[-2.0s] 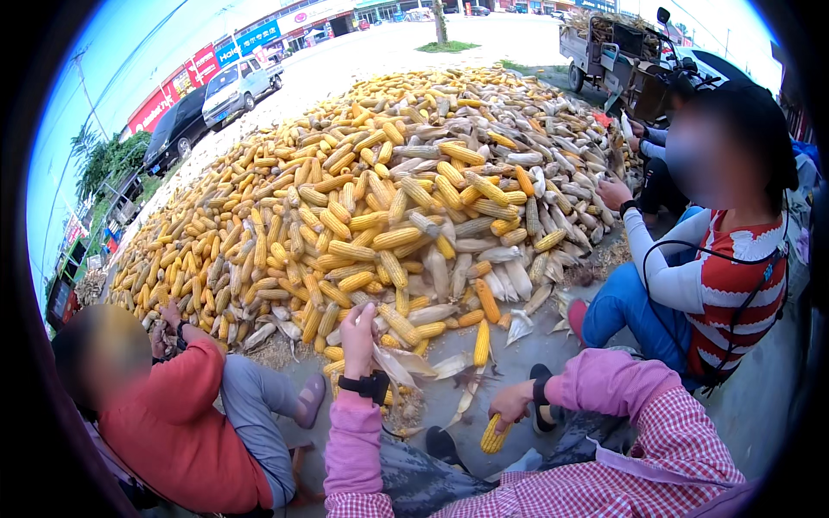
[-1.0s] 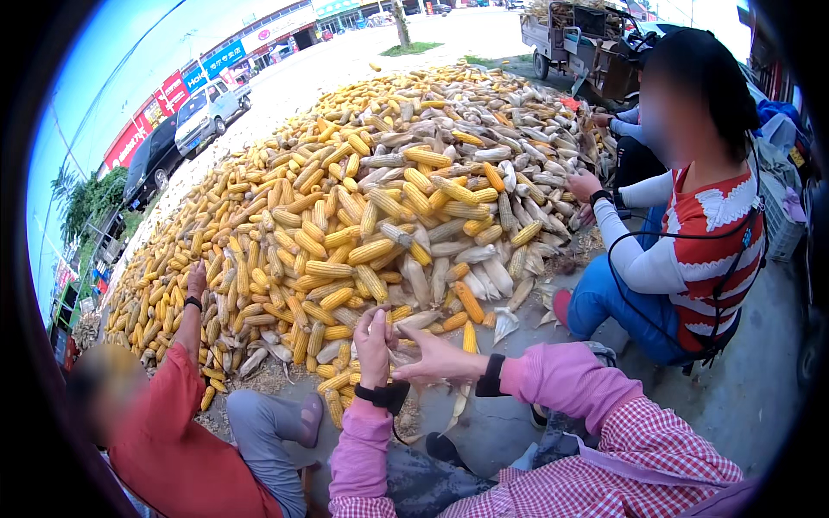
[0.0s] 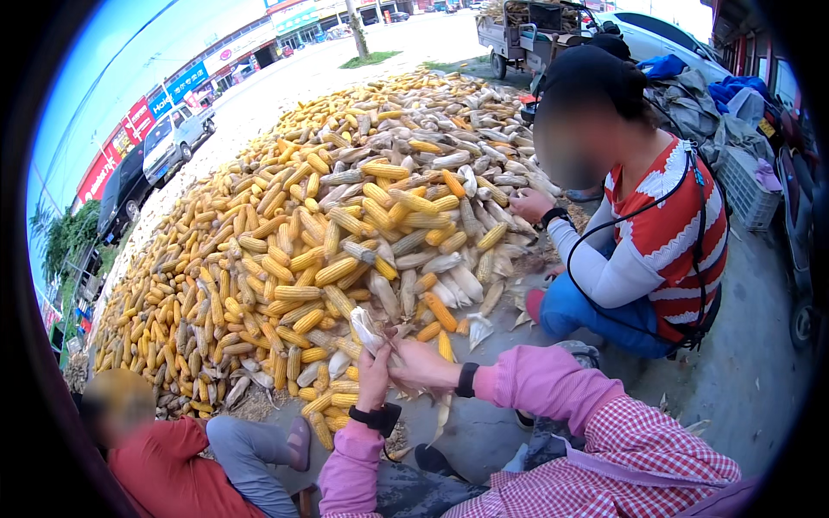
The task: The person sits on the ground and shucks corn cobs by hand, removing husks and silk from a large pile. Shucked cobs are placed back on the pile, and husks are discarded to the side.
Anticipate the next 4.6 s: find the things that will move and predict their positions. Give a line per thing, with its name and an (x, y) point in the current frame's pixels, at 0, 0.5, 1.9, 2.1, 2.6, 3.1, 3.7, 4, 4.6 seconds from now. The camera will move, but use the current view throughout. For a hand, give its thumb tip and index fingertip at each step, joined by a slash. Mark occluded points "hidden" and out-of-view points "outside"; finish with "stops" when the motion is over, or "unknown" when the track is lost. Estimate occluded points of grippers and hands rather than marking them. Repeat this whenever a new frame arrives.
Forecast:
pale bunch of corn husk leaves: (370, 335) (396, 352) (481, 424) (481, 424) (481, 424) (481, 424) (481, 424) (481, 424) (486, 409)
small loose corn husk: (417, 385) (417, 385) (417, 385) (417, 385) (417, 385) (417, 385) (417, 385) (421, 376) (460, 399)
left hand: (385, 344)/(386, 332) (401, 363)/(404, 350) (296, 384)/(293, 375) (268, 401)/(267, 395) (358, 408)/(355, 403) (451, 395)/(425, 373) (446, 404)/(439, 386) (427, 392)/(416, 372) (463, 406)/(447, 387)
right hand: (386, 370)/(388, 348) (389, 340)/(390, 309) (424, 288)/(424, 267) (424, 275)/(423, 256) (401, 293)/(400, 274) (412, 302)/(409, 283) (418, 306)/(412, 286) (426, 305)/(420, 284) (435, 304)/(432, 282)

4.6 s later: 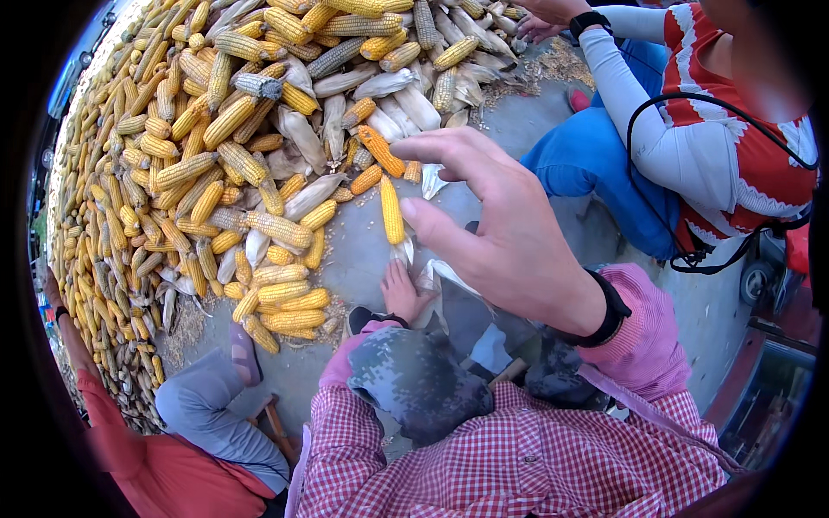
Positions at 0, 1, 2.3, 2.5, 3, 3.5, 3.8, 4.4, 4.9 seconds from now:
pale bunch of corn husk leaves: (447, 278) (413, 319) (623, 329) (630, 333) (635, 337) (631, 340) (637, 333) hidden hidden
left hand: (421, 280)/(399, 257) (394, 249)/(408, 219) (386, 270)/(409, 223) (396, 271)/(423, 225) (374, 282)/(392, 238) (388, 277)/(411, 235) (386, 290)/(408, 250) (328, 334)/(313, 306) (315, 345)/(302, 322)
right hand: (415, 213)/(402, 151) (441, 297)/(428, 205) (618, 355)/(622, 351) (626, 357)/(625, 356) (636, 354)/(633, 358) (639, 358)/(635, 362) (653, 346)/(655, 345) (672, 357)/(685, 350) (332, 390)/(289, 374)

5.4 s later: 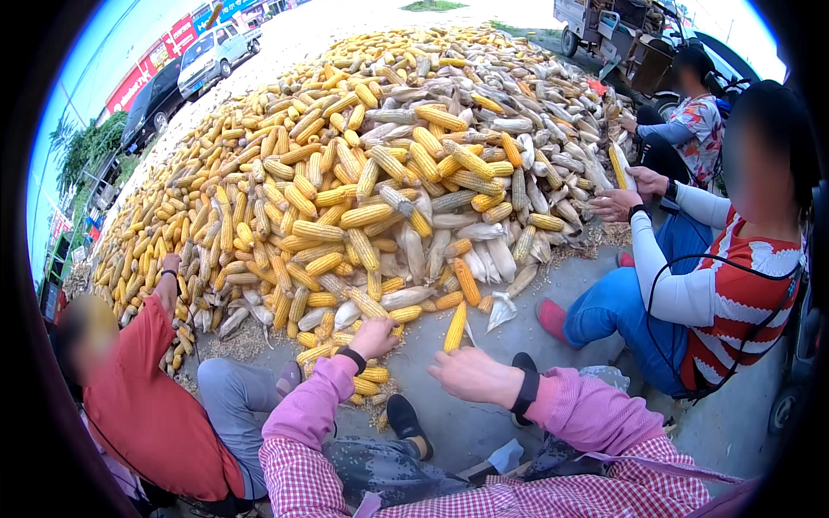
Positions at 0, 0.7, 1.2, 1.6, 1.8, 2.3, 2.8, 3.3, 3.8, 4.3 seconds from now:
ear of corn with pale husk: (405, 298) hidden hidden hidden hidden hidden (434, 294) (410, 283) (434, 279) (449, 269)
left hand: (396, 336)/(396, 324) (436, 254)/(415, 242) (426, 241)/(404, 237) (447, 257)/(434, 249) (453, 283)/(454, 274) (466, 304)/(467, 281) (464, 312)/(465, 306) (408, 269)/(400, 255) (434, 314)/(436, 293) (409, 290)/(399, 269)
right hand: (450, 379)/(444, 372) (474, 357)/(469, 346) (473, 360)/(468, 345) (467, 363)/(464, 354) (460, 367)/(459, 362) (469, 379)/(465, 371) (460, 373)/(456, 365) (440, 326)/(442, 317) (443, 245)/(405, 265) (446, 241)/(436, 242)

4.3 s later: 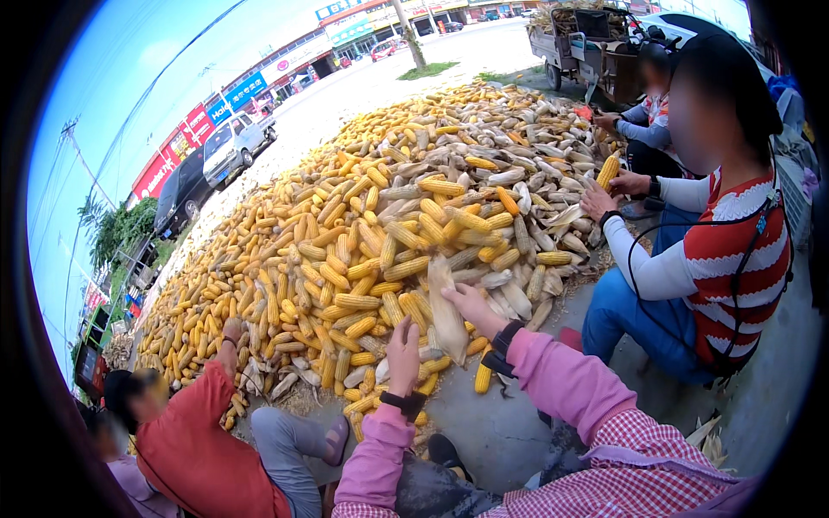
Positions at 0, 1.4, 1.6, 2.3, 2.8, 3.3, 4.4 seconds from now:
ear of corn with pale husk: (446, 308) (435, 315) (427, 321) (421, 344) (396, 355) (415, 356) (432, 351)
left hand: (419, 329)/(411, 316) (444, 322)/(416, 305) (427, 315)/(412, 308) (392, 324)/(406, 320) (377, 342)/(391, 337) (397, 328)/(402, 326) (419, 323)/(422, 317)
right hand: (444, 288)/(439, 292) (452, 290)/(449, 300) (442, 300)/(435, 309) (425, 327)/(416, 333) (405, 367)/(407, 374) (432, 340)/(431, 334) (428, 318)/(431, 318)

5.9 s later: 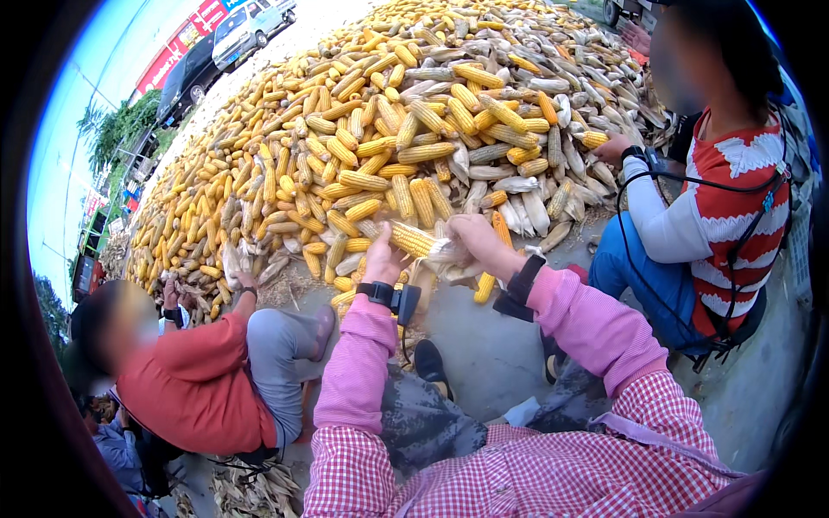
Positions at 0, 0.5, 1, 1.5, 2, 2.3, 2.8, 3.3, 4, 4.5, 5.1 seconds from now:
ear of corn with pale husk: (414, 241) (388, 257) (409, 249) (437, 239) (437, 236) (436, 235) (439, 234) (443, 224) (457, 216) (467, 205) (459, 207)
left hand: (384, 222)/(400, 225) (350, 239)/(365, 238) (395, 222)/(385, 225) (428, 220)/(412, 215) (425, 217)/(422, 232) (418, 218)/(421, 232) (401, 219)/(417, 222) (372, 245)/(385, 242) (350, 251)/(361, 248) (400, 224)/(379, 209) (449, 238)/(433, 235)
right hand: (451, 226)/(448, 240) (450, 267)/(449, 281) (468, 267)/(464, 258) (439, 261)/(451, 245) (438, 258)/(453, 247) (438, 257)/(453, 243) (432, 248)/(443, 227) (441, 227)/(443, 215) (469, 218)/(463, 203) (467, 208)/(470, 192) (464, 204)/(469, 197)

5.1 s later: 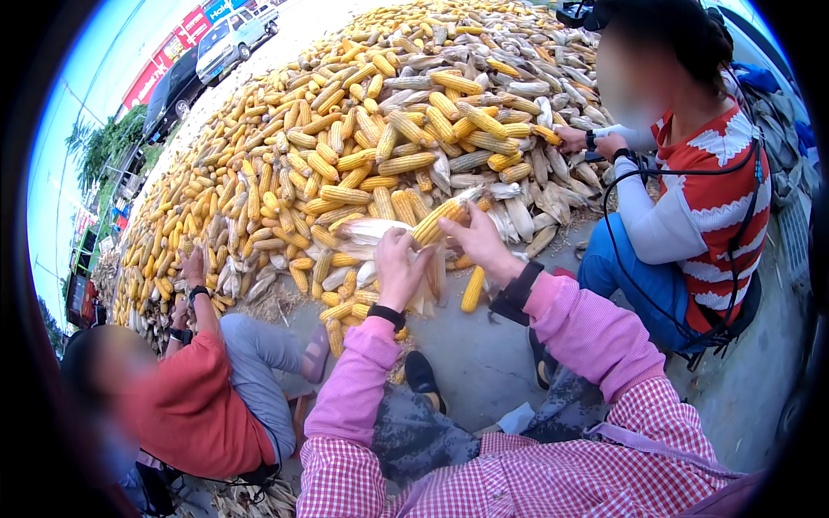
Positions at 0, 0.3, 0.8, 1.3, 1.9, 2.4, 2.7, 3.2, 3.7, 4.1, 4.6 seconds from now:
ear of corn with pale husk: (439, 221) (457, 213) (431, 240) (436, 235) (455, 230) (449, 233) (441, 241) (443, 235) (462, 240) (452, 234) (429, 215)
left hand: (431, 253)/(414, 251) (422, 265)/(409, 260) (439, 263)/(413, 226) (437, 269)/(428, 252) (449, 266)/(439, 255) (461, 280)/(453, 266) (459, 276)/(451, 265) (459, 277)/(450, 273) (480, 307)/(461, 296) (472, 291)/(451, 279) (443, 272)/(426, 266)
right hand: (443, 219)/(449, 210) (463, 201)/(468, 198) (430, 238)/(448, 216) (444, 227)/(459, 205) (455, 200)/(454, 208) (439, 202)/(437, 208) (420, 210)/(422, 219) (420, 202)/(422, 212) (437, 200)/(440, 216) (447, 183)/(436, 199) (417, 233)/(423, 215)

